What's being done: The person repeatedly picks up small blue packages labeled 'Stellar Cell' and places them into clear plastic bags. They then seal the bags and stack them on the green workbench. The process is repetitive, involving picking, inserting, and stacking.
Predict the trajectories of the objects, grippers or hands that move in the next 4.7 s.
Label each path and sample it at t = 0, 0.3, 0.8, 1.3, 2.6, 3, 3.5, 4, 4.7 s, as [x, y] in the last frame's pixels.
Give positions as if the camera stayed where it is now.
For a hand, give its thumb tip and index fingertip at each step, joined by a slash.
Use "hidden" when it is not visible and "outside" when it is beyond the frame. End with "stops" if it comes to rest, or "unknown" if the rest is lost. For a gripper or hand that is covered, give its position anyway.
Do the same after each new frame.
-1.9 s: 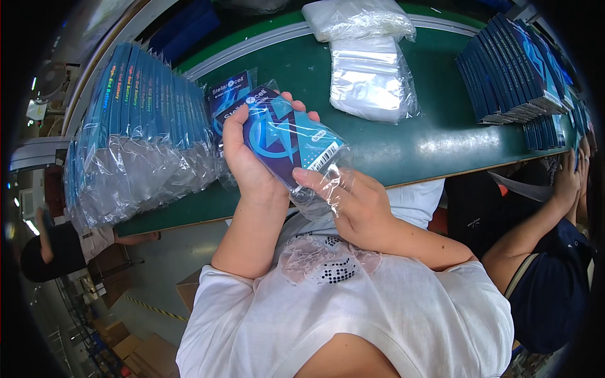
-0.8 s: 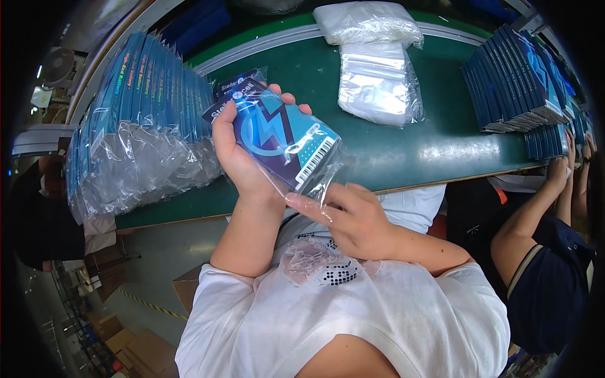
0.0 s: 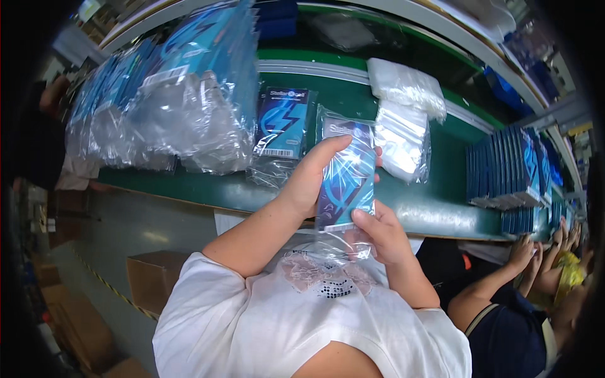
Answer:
blue package in clear bag: [347, 176] [288, 121] [285, 143] stops
left hand: [332, 131]/[363, 138] [272, 174]/[283, 158] [171, 174]/[179, 163] [221, 119]/[221, 99] [216, 114]/[205, 96] [215, 113]/[204, 97] [208, 112]/[198, 98] unknown
right hand: [369, 202]/[352, 197] [306, 133]/[309, 144] [303, 122]/[326, 104] [319, 113]/[328, 102] [331, 111]/[332, 104] [331, 112]/[332, 105] [334, 111]/[335, 105] stops

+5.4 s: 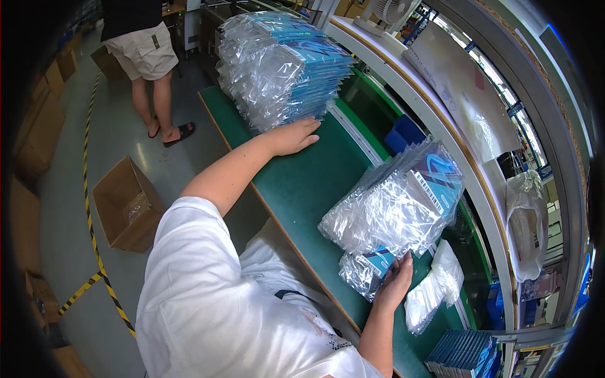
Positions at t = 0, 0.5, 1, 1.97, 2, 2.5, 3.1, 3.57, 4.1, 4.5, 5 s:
blue package in clear bag: [380, 259] [380, 259] [381, 233] [354, 189] [353, 187] [342, 173] [369, 192] stops
tall stack of bagged blue packages: [396, 198] [396, 198] [390, 180] [341, 129] [340, 127] [321, 112] [339, 117] [343, 123] stops
short stack of bagged blue packages: [368, 270] [368, 270] [371, 244] [344, 201] [343, 200] [332, 184] [339, 196] stops
stack of unbagged blue packages: [461, 353] [461, 353] [461, 353] [461, 353] [461, 353] [461, 353] [461, 353] [461, 353] [461, 353] [453, 351] [449, 346]
left hand: [315, 138]/[318, 123] [320, 142]/[322, 136] [324, 183]/[332, 174] [293, 148]/[299, 142] [292, 147]/[298, 141] [284, 137]/[290, 133] [278, 77]/[300, 85] [297, 59]/[323, 61] [292, 162]/[297, 91] [408, 283]/[424, 265] [396, 293]/[406, 297]
right hand: [412, 261]/[407, 251] [406, 262]/[411, 256] [382, 240]/[396, 236] [359, 199]/[372, 194] [357, 197]/[371, 192] [347, 183]/[362, 178] [385, 139]/[393, 136] [397, 136]/[400, 135] [438, 362]/outside [420, 354]/[435, 372] [414, 353]/[429, 369]

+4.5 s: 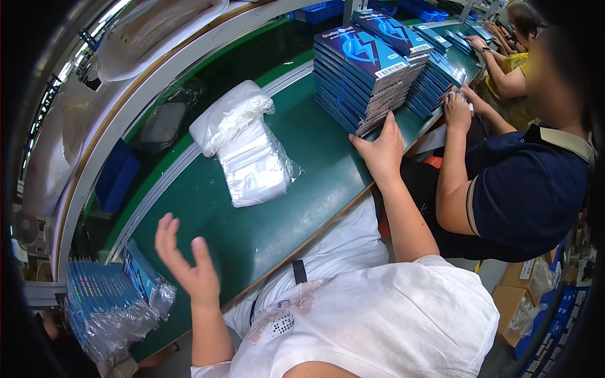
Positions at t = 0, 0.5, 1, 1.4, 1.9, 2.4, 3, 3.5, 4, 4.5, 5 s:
stack of unbagged blue packages: [359, 83] [349, 91] [341, 92] [337, 97] stops
blue Stellar Cell package: [362, 52] [362, 52] [362, 52] [362, 52] [318, 121] [269, 234] [267, 204] [202, 186] [236, 234] [135, 266] [136, 274]
clear plastic bag: hidden hidden hidden hidden [249, 178] [244, 180] [253, 178] [208, 197] [230, 243] [142, 273] [144, 282]
blue Stellar Cell package: hidden hidden hidden hidden hidden [337, 69] [337, 69] [337, 69] [337, 69] [337, 69] [292, 142]
left hand: [197, 238]/[175, 220] [241, 207]/[246, 192] [241, 199]/[244, 189] [242, 202]/[244, 190] [239, 199]/[239, 191] [241, 198]/[240, 190] [235, 211]/[230, 196] [230, 239]/[239, 216] [200, 267]/[208, 247] [150, 278]/[132, 267] [242, 205]/[245, 192]
right hand: [353, 137]/[391, 111] [348, 150]/[382, 122] [345, 155]/[380, 122] [326, 76]/[356, 34] [315, 109]/[308, 62] [270, 217]/[255, 194] [272, 195]/[276, 193] [248, 223]/[225, 181] [224, 305]/[192, 297] [314, 67]/[332, 29] [286, 136]/[281, 109]

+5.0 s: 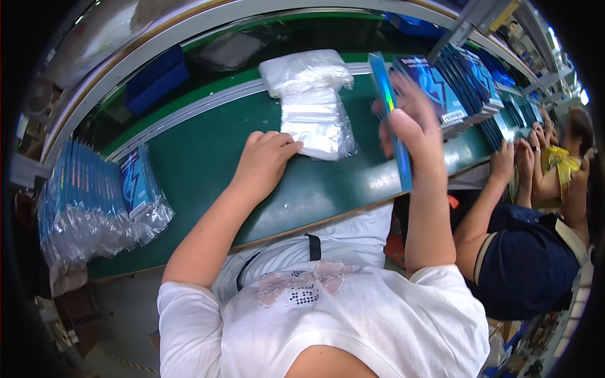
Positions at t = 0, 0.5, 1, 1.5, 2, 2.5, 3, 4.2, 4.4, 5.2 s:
blue Stellar Cell package: [390, 121] [337, 187] [337, 169] [342, 171] [329, 170] [324, 96] [232, 163] [135, 177] stops
clear plastic bag: [312, 135] [320, 126] [314, 121] [324, 132] [322, 144] [336, 114] [229, 175] [140, 190] stops
blue Stellar Cell package: [430, 90] [430, 90] [430, 90] [430, 90] [430, 90] [430, 90] [430, 90] [421, 81] [438, 85] [338, 171]
left hand: [287, 158]/[297, 147] [307, 142]/[308, 138] [295, 139]/[297, 131] [310, 147]/[306, 138] [319, 142]/[322, 135] [337, 173]/[352, 160] [204, 178]/[200, 147] [280, 174]/[289, 158] [301, 157]/[305, 155] [306, 142]/[306, 137]
right hand: [395, 113]/[389, 90] [338, 174]/[321, 150] [342, 158]/[336, 137] [351, 155]/[354, 140] [345, 155]/[349, 158] [378, 150]/[373, 129] [271, 242]/[248, 200] [405, 76]/[429, 58] [428, 87]/[439, 68] [335, 156]/[316, 150]

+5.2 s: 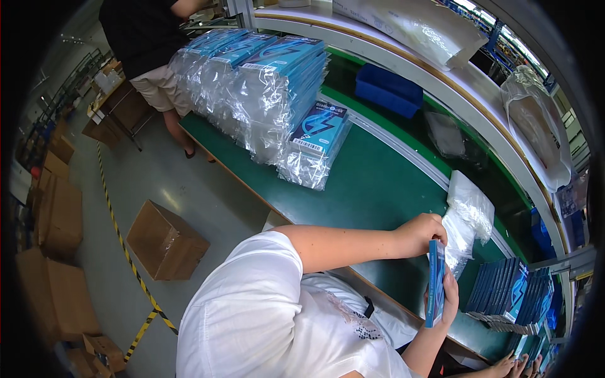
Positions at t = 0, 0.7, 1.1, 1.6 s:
left hand: [441, 248]/[443, 245] [436, 238]/[435, 237] [427, 233]/[434, 231] [427, 236]/[438, 230]
right hand: [449, 274]/[438, 258] [447, 266]/[441, 251] [441, 270]/[448, 253] [443, 273]/[451, 254]

